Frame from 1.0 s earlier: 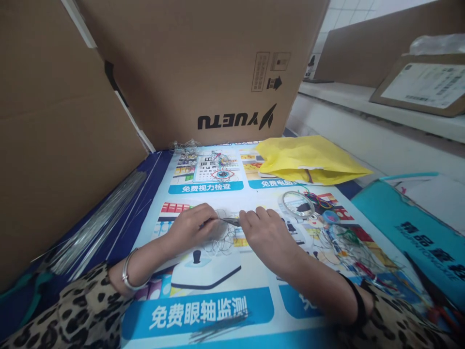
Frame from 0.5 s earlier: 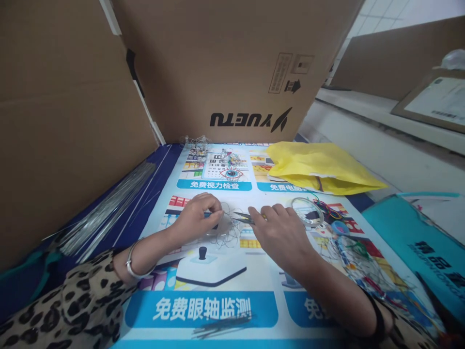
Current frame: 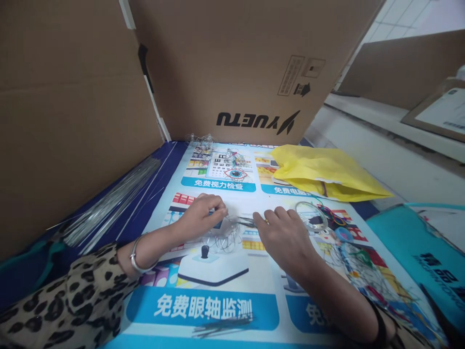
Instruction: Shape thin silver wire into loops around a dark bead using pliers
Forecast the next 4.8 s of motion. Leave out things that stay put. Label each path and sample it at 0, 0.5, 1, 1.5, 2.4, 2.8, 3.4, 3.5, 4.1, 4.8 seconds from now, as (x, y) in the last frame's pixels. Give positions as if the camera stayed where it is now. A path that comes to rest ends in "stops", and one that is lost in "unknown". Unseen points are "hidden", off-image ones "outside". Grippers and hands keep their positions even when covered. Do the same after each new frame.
needle-nose pliers: (251, 223) (255, 220) (242, 221) (246, 219) (241, 216) (242, 219) (242, 219) (242, 219) (242, 220) (247, 216)

